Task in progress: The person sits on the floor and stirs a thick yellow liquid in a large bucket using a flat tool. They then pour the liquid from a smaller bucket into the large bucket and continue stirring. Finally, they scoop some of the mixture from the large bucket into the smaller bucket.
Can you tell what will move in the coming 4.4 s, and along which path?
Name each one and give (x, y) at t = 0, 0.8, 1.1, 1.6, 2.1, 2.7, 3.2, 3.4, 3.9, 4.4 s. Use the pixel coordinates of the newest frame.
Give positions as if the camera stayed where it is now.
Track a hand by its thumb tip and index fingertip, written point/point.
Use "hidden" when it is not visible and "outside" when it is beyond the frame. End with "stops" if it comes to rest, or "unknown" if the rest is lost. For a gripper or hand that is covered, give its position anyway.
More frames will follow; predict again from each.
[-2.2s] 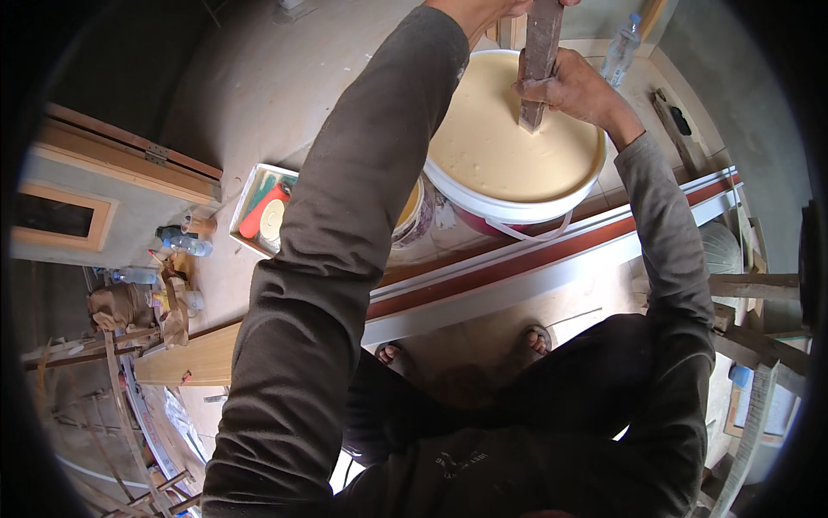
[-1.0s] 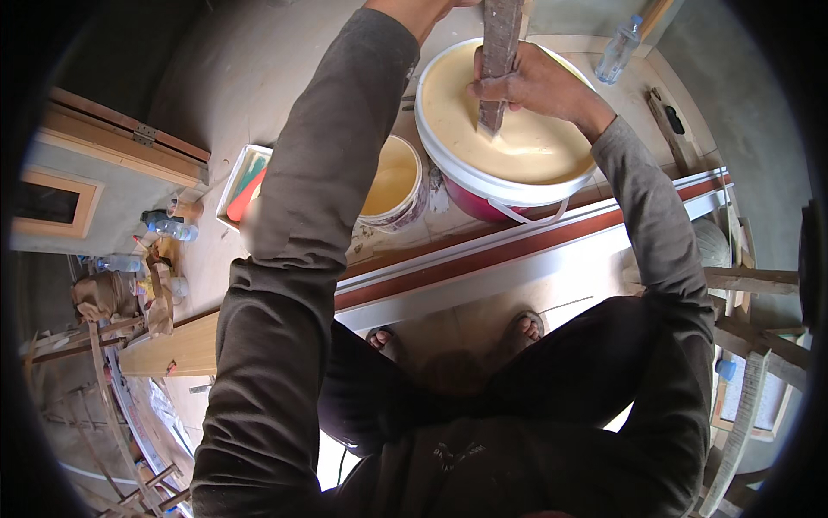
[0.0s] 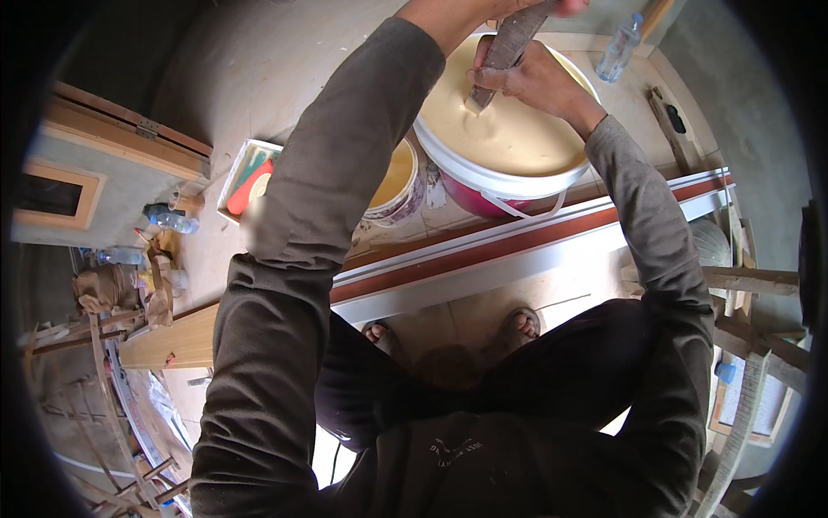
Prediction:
flat wooden stirring stick: (506, 49) (501, 51) (495, 43) (514, 48) (499, 32) (497, 64) (537, 51) (522, 59) (497, 46) (498, 67)
right hand: (482, 78)/(483, 71) (481, 86)/(485, 79) (469, 67)/(472, 61) (503, 71)/(509, 65) (484, 58)/(491, 50) (472, 81)/(479, 72) (527, 61)/(534, 70) (508, 71)/(513, 81) (490, 54)/(500, 61) (483, 77)/(490, 76)

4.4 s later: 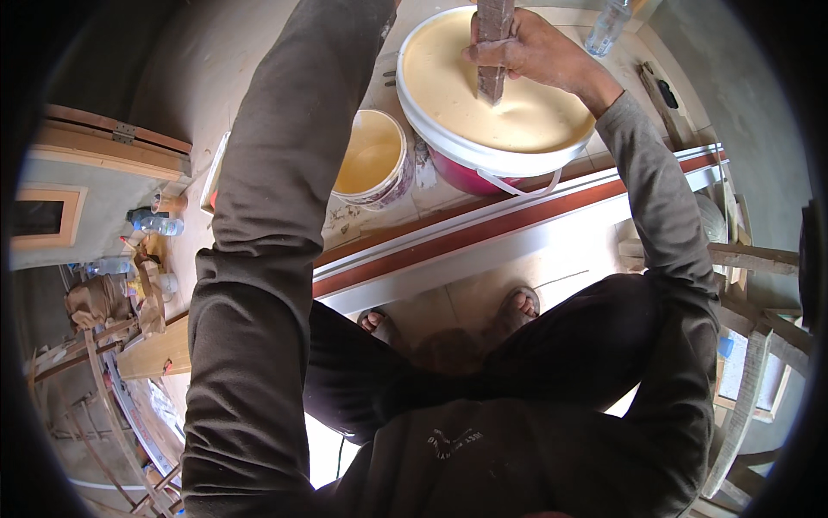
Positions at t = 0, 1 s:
flat wooden stirring stick: (493, 39) (558, 29)
right hand: (474, 50)/(482, 49) (515, 49)/(522, 49)

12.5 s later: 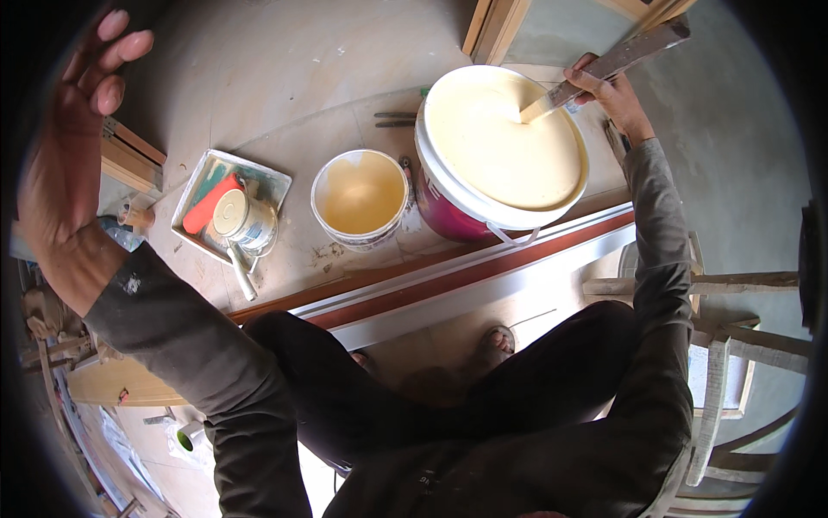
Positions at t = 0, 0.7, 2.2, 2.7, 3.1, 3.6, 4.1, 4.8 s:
flat wooden stirring stick: (604, 69) (634, 113) (469, 28) (600, 90) (493, 58) (530, 44) (585, 88) (587, 62)
right hand: (572, 72)/(574, 74) (636, 88)/(633, 94) (455, 59)/(462, 58) (562, 115)/(566, 113) (456, 99)/(466, 94) (507, 65)/(516, 66) (541, 121)/(545, 122) (551, 78)/(556, 82)

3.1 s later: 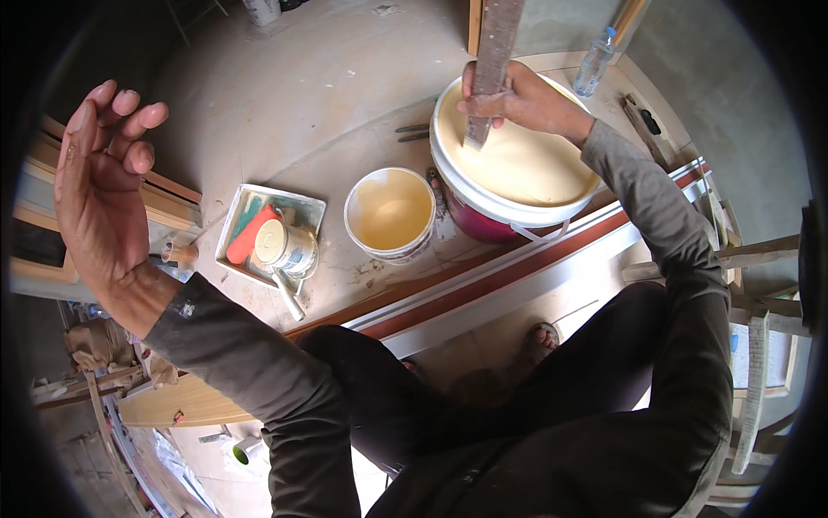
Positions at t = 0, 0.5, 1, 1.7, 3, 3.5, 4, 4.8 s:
flat wooden stirring stick: (493, 62) (531, 38) (589, 76) (589, 47) (609, 48) (519, 46) (612, 90) (578, 54)
left hand: (76, 130)/(114, 88) (80, 129)/(118, 90) (92, 121)/(129, 80) (89, 115)/(129, 74) (76, 147)/(105, 106) (88, 125)/(117, 87) (109, 110)/(138, 77) (85, 120)/(116, 82)
right hand: (465, 109)/(475, 103) (514, 64)/(522, 63) (552, 117)/(557, 117) (557, 70)/(564, 73) (571, 62)/(575, 67) (488, 74)/(498, 77) (572, 119)/(577, 120) (546, 71)/(548, 76)

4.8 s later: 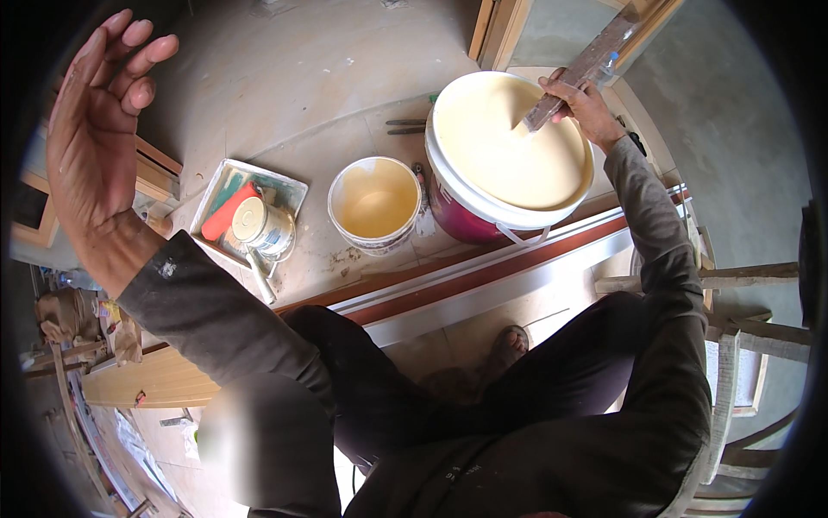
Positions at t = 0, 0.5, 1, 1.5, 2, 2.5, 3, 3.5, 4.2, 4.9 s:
flat wooden stirring stick: (580, 70) (549, 52) (605, 89) (610, 82) (600, 83) (621, 108) (598, 78) (630, 121) (640, 137) (640, 137)
small paint can with wire handle: (263, 225) (263, 225) (263, 225) (263, 225) (263, 225) (263, 225) (263, 225) (263, 225) (264, 224) (232, 198)
left hand: (92, 55)/(131, 23) (99, 49)/(142, 14) (75, 92)/(108, 59) (81, 76)/(117, 45) (81, 76)/(119, 45) (95, 68)/(129, 40) (92, 74)/(127, 45) (223, 247)/(226, 246) (286, 256)/(279, 248) (236, 212)/(225, 221)
right hand: (547, 82)/(547, 87) (545, 34)/(548, 37) (567, 106)/(572, 110) (597, 63)/(597, 73) (566, 99)/(570, 103) (612, 92)/(609, 97) (565, 89)/(568, 90) (618, 117)/(613, 118) (651, 230)/(649, 227) (567, 253)/(572, 236)

